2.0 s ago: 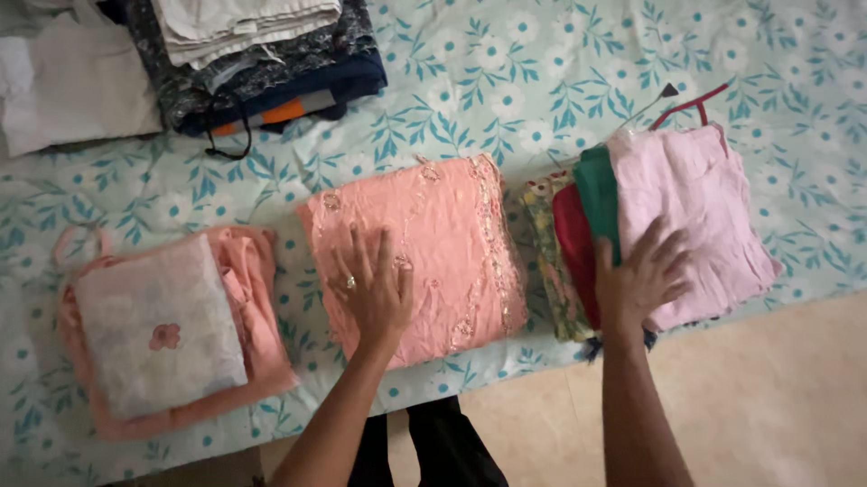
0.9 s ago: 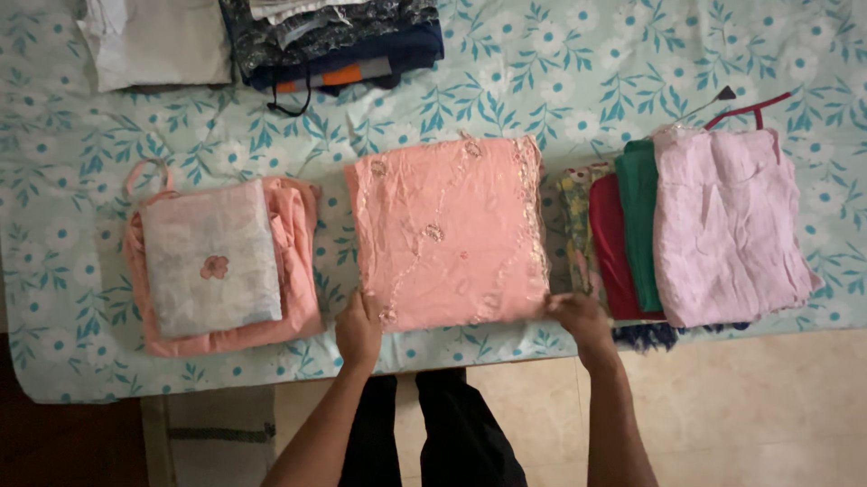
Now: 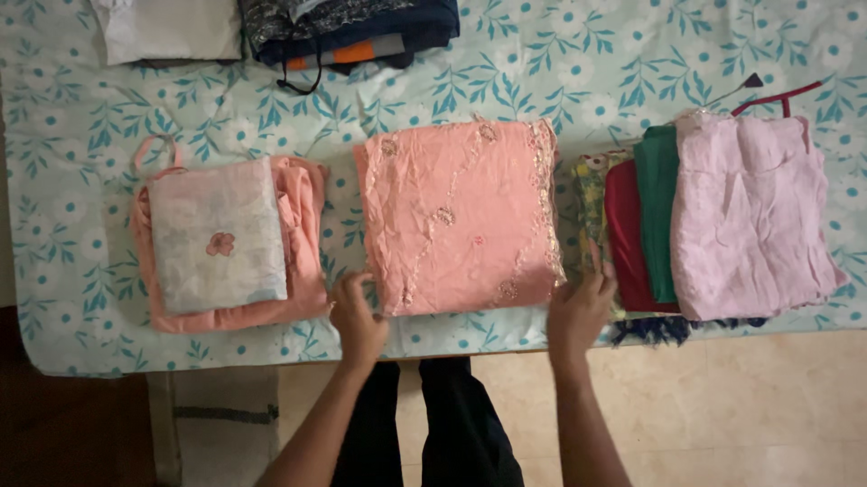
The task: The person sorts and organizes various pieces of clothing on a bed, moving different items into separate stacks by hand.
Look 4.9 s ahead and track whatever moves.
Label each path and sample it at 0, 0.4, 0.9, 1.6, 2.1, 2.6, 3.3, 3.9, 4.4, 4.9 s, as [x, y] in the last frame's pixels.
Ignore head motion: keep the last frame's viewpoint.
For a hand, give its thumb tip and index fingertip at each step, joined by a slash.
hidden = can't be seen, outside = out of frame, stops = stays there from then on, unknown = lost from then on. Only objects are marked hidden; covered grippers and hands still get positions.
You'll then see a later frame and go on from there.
left hand: [384, 302]/[374, 275] [448, 289]/[434, 243] [378, 319]/[345, 273] [206, 351]/[171, 329] [85, 290]/[57, 273] [88, 258]/[19, 244] [94, 247]/[42, 236] [83, 359]/[57, 360] [77, 397]/[83, 393] [98, 401]/[98, 394]
right hand: [554, 277]/[582, 251] [454, 268]/[472, 229] [436, 286]/[454, 243] [301, 300]/[286, 253] [184, 239]/[183, 192] [224, 141]/[246, 108] [92, 231]/[64, 206] [116, 366]/[81, 331] [155, 392]/[141, 360] [160, 415]/[136, 381]

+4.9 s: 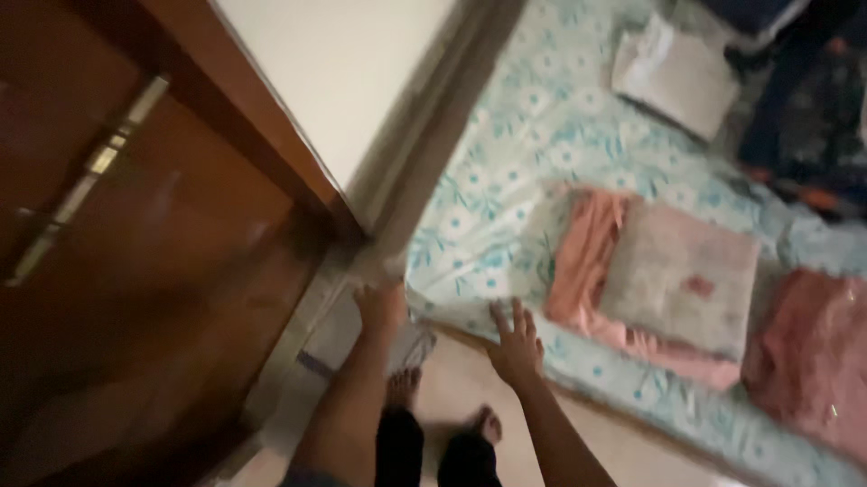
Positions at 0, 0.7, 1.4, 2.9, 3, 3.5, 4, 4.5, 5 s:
left hand: [397, 295]/[394, 287] [464, 369]/[468, 321] [723, 457]/[743, 425] outside outside outside outside outside outside
right hand: [492, 351]/[495, 307] [562, 445]/[600, 412] outside outside outside outside outside outside outside

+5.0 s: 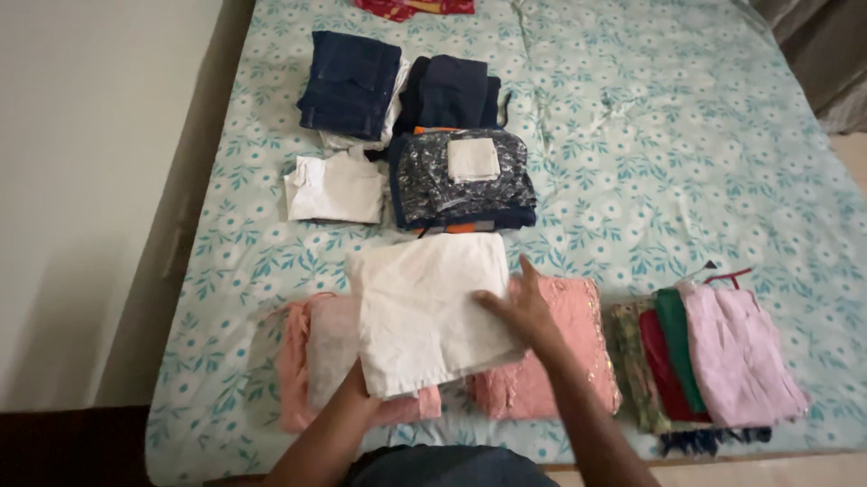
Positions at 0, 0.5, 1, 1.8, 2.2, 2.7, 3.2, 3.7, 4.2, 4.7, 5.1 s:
cream folded square cloth: [433, 311] [472, 334] [488, 293] [428, 328] [438, 358] [512, 394] [611, 384] [562, 310] [504, 208] [479, 163] [476, 167]
left hand: [398, 300]/[445, 296] [391, 301]/[435, 310] [400, 286]/[402, 276] [421, 316]/[453, 300] [387, 378]/[420, 359] [442, 386]/[466, 377] [558, 414]/[521, 374] [519, 351]/[498, 312] [459, 230]/[450, 207] [452, 154]/[440, 137] [488, 138]/[479, 124]
right hand: [476, 300]/[517, 259] [523, 334]/[512, 329] [512, 299]/[509, 267] [446, 352]/[421, 322] [507, 355]/[494, 345] [574, 405]/[566, 383] [676, 386]/[652, 373] [618, 311]/[602, 296] [551, 209]/[547, 202] [505, 158]/[523, 136] [503, 129]/[505, 132]

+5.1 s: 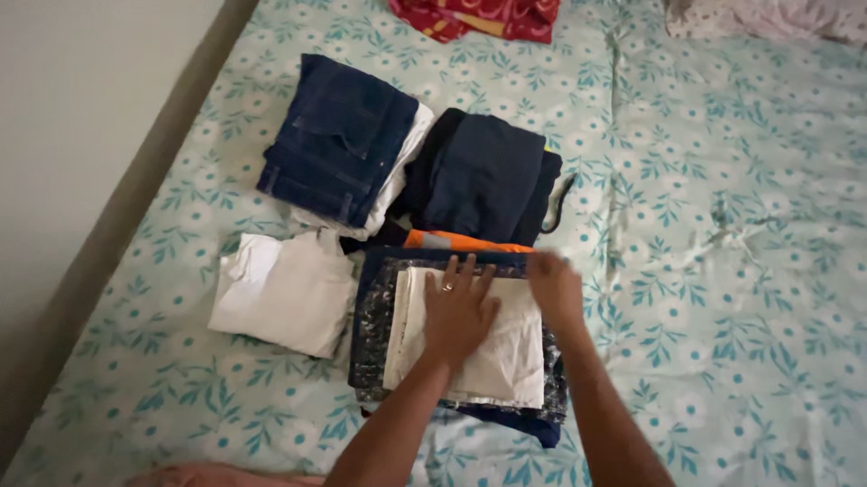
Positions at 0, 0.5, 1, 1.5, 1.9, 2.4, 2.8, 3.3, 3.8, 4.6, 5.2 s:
navy garment with yellow label: [485, 176] [485, 173] [471, 116] [480, 174] [476, 144] [491, 175] [481, 166] [481, 167] [620, 180] [620, 269] [681, 386]
black garment: [425, 169] [425, 169] [425, 169] [425, 169] [425, 169] [425, 169] [429, 176] [428, 176] [494, 176] [569, 234] [569, 234]
left hand: [494, 298]/[489, 266] [506, 264]/[486, 236] [498, 262]/[479, 234] [493, 256]/[479, 231] [493, 260]/[481, 235] [496, 259]/[485, 243] [495, 259]/[485, 246] [492, 260]/[485, 247] [491, 259]/[486, 250] [540, 298]/[529, 260] [537, 304]/[525, 267]
right hand: [532, 260]/[536, 262] [505, 181]/[513, 178] [497, 85]/[499, 53] [516, 173]/[520, 154] [520, 149]/[524, 128] [510, 186]/[541, 196] [496, 192]/[529, 162] [484, 186]/[506, 172] [659, 199]/[652, 187] [584, 264]/[594, 263] [722, 450]/[685, 421]

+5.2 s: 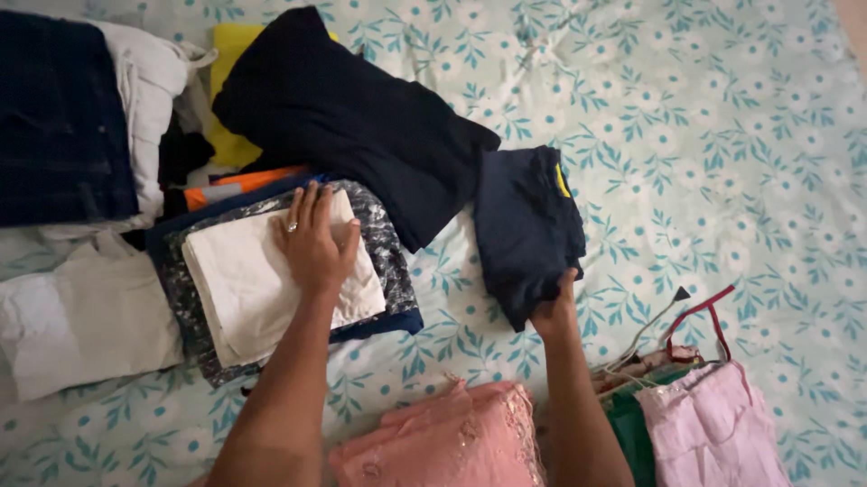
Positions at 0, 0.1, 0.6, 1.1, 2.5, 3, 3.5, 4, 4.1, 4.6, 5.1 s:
navy garment with yellow label: [528, 233] [527, 234] [540, 286] stops
black garment: [355, 129] [355, 129] [355, 129] [357, 95] outside outside outside outside outside [486, 485] outside
left hand: [356, 221]/[327, 187] [353, 223]/[327, 190] [351, 223]/[325, 189] [343, 209]/[326, 173] outside unknown
right hand: [572, 272]/[543, 259] [545, 266]/[549, 258] [481, 232]/[500, 224] [443, 75]/[439, 66] outside unknown

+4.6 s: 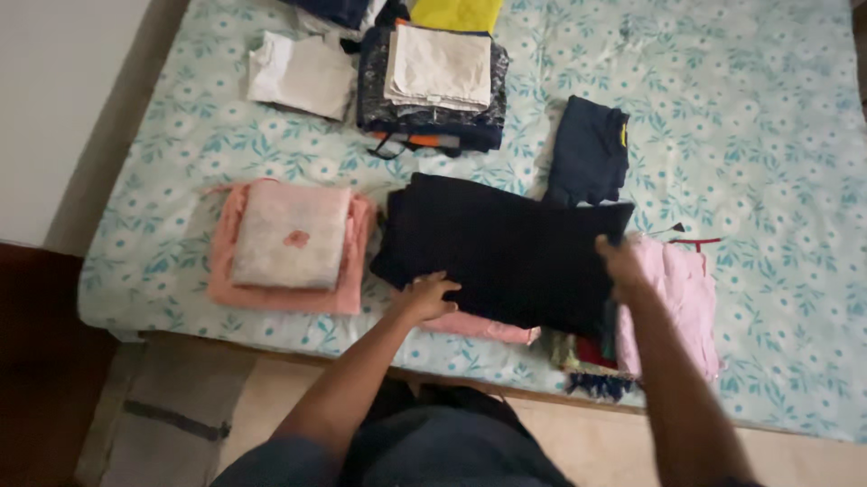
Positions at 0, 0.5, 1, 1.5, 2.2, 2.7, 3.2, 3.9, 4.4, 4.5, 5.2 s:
black garment: [504, 257] [456, 246] [454, 261] [428, 223] [634, 67] [596, 133] stops
yellow folded garment: [457, 14] [457, 14] [457, 14] [457, 14] [457, 14] [457, 14] [457, 14] outside outside outside [603, 100]
left hand: [455, 308]/[458, 287] [410, 230]/[387, 207] [408, 258]/[390, 239] [413, 184]/[460, 160] [626, 13]/[637, 4] [550, 164]/[557, 160] [475, 71]/[467, 43] [466, 79]/[459, 45] [464, 86]/[457, 57] [469, 80]/[460, 45] [465, 77]/[461, 50]
right hand: [598, 237]/[598, 234] [435, 229]/[449, 201] [489, 262]/[501, 264] [427, 209]/[419, 182] [677, 57]/[677, 33] [593, 173]/[596, 159] [527, 87]/[536, 67] [474, 22]/[483, 36] outside outside [628, 147]/[635, 137]

